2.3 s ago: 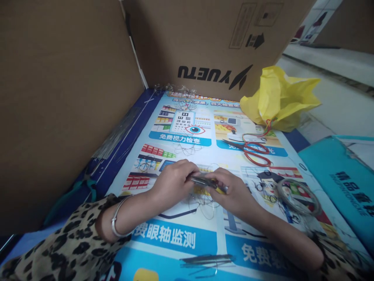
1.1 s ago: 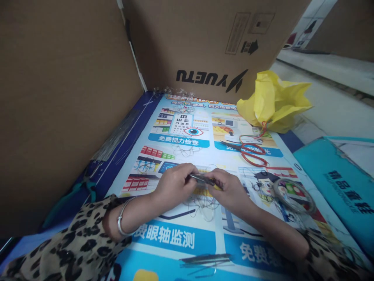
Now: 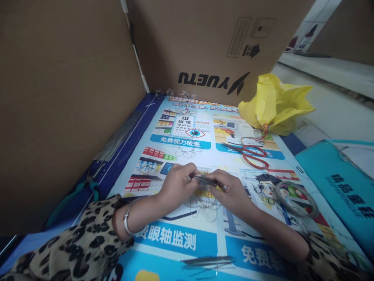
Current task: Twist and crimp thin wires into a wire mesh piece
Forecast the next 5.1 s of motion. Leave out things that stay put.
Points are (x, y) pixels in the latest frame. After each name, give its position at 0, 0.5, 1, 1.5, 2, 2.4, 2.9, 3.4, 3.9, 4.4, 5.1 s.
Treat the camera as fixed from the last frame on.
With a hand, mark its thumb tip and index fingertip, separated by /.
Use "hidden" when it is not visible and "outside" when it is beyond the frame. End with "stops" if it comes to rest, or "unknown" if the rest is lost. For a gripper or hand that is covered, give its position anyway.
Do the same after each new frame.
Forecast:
yellow-handled needle-nose pliers: (212, 183) (213, 182) (213, 183) (212, 183) (212, 182) (211, 182) (212, 182) (222, 178) (221, 182) stops
left hand: (193, 178)/(198, 181) (198, 174)/(197, 178) (200, 175)/(196, 179) (198, 176)/(196, 179) (198, 176)/(195, 177) (199, 176)/(196, 179) (200, 172)/(195, 175) (198, 169)/(195, 172) (197, 170)/(198, 174) (198, 171)/(199, 175) (200, 174)/(201, 177)
right hand: (210, 186)/(202, 181) (211, 185)/(205, 183) (211, 186)/(205, 183) (211, 187)/(206, 183) (210, 185)/(207, 182) (211, 186)/(205, 182) (212, 186)/(206, 182) (216, 181)/(214, 179) (224, 184)/(222, 182) (224, 184)/(220, 182) (223, 185)/(225, 186)

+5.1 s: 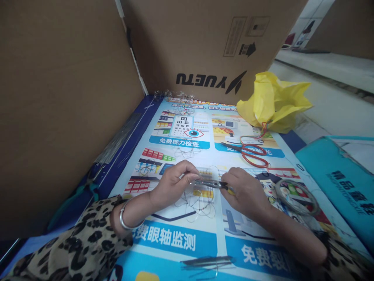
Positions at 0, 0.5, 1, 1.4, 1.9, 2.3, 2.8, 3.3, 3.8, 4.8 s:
right hand: (222, 185)/(224, 186) (221, 185)/(223, 185) (222, 183)/(225, 183) (223, 183)/(226, 183) (226, 181)/(224, 180) stops

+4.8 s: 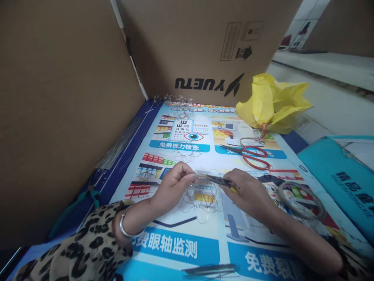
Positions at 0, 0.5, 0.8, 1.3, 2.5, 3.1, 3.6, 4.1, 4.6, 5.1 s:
yellow-handled needle-nose pliers: (224, 182) (223, 187) (222, 188) (221, 187) (220, 188) (219, 187) (218, 187) stops
left hand: (194, 174)/(194, 178) (195, 177)/(196, 179) (195, 178)/(196, 179) (195, 181)/(198, 183) (197, 184)/(199, 180) (198, 179)/(198, 184) stops
right hand: (223, 185)/(224, 183) (228, 186)/(227, 186) (227, 187)/(227, 188) (226, 188)/(226, 187) (220, 190)/(219, 191) (223, 189)/(221, 187) (225, 189)/(225, 188) (226, 188)/(225, 187) (229, 186)/(227, 188) (230, 184)/(229, 188)

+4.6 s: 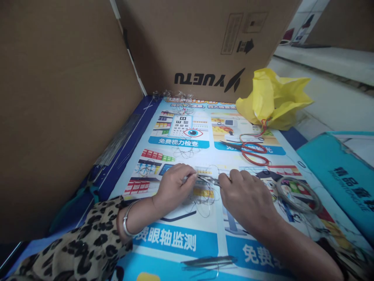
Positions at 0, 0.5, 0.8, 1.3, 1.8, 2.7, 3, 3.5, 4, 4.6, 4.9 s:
yellow-handled needle-nose pliers: (214, 181) (215, 180) (216, 180) (238, 176) (237, 178) (233, 178) (234, 178) (242, 166) (245, 162) (233, 184) (233, 182)
short thin wire: hidden hidden hidden hidden hidden hidden hidden hidden (221, 167) (215, 193) (214, 192)
left hand: (195, 174)/(197, 179) (196, 175)/(197, 179) (195, 174)/(196, 180) (197, 176)/(199, 177) (197, 176)/(200, 174) (195, 162)/(198, 164) (210, 164)/(208, 162) (211, 163)/(209, 161) (214, 167)/(213, 170) (208, 189)/(213, 191) (211, 187)/(207, 191)
right hand: (228, 181)/(226, 184) (229, 180)/(228, 184) (229, 181)/(227, 183) (245, 179)/(251, 179) (243, 181)/(249, 182) (246, 179)/(244, 182) (245, 179)/(244, 181) (247, 170)/(252, 170) (235, 175)/(228, 175) (221, 198)/(221, 200) (219, 194)/(219, 196)

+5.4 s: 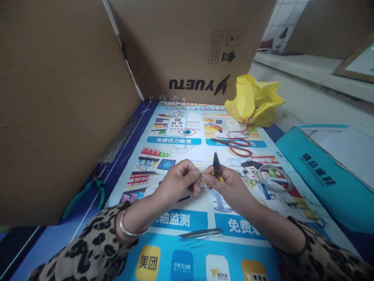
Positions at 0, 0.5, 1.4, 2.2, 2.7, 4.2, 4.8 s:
yellow-handled needle-nose pliers: (217, 168) (212, 169) (207, 181) (208, 178) (205, 182) (205, 184) (205, 185)
short thin wire: (202, 176) (202, 175) (195, 162) (196, 166) stops
left hand: (204, 171)/(197, 176) (201, 171)/(196, 174) (191, 167)/(191, 170) (192, 172)/(196, 168) (188, 171)/(195, 169) (186, 173)/(191, 173) (186, 171)/(192, 173)
right hand: (204, 176)/(206, 181) (203, 176)/(203, 176) (203, 184)/(202, 198) (202, 184)/(203, 196) (200, 189)/(200, 199) (198, 190)/(203, 197) (198, 192)/(205, 201)

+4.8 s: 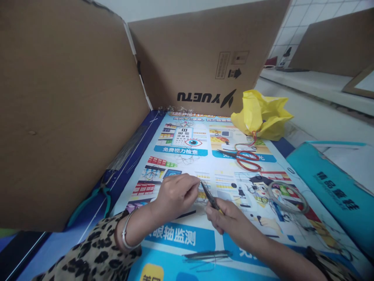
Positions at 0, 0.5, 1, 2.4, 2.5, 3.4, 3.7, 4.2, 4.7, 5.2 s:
yellow-handled needle-nose pliers: (212, 200) (212, 201) (211, 201) (212, 202) (212, 202) (212, 202) (213, 205) (215, 212) (221, 219) (220, 209)
short thin wire: (201, 181) (201, 181) (201, 182) (201, 183) (201, 183) (201, 183) (199, 188) (195, 203) (204, 212) (198, 195)
left hand: (193, 184)/(199, 186) (194, 185)/(200, 185) (195, 186)/(198, 187) (194, 186)/(197, 187) (195, 186)/(197, 187) (195, 185)/(199, 185) (192, 188)/(199, 189) (188, 197)/(190, 203) (196, 211)/(190, 216) (194, 191)/(198, 192)
right hand: (206, 207)/(212, 218) (205, 207)/(211, 217) (205, 208)/(211, 220) (205, 209)/(212, 220) (205, 209)/(212, 220) (204, 208)/(212, 219) (204, 210)/(217, 219) (211, 219)/(221, 225) (230, 221)/(227, 223) (213, 215)/(227, 223)

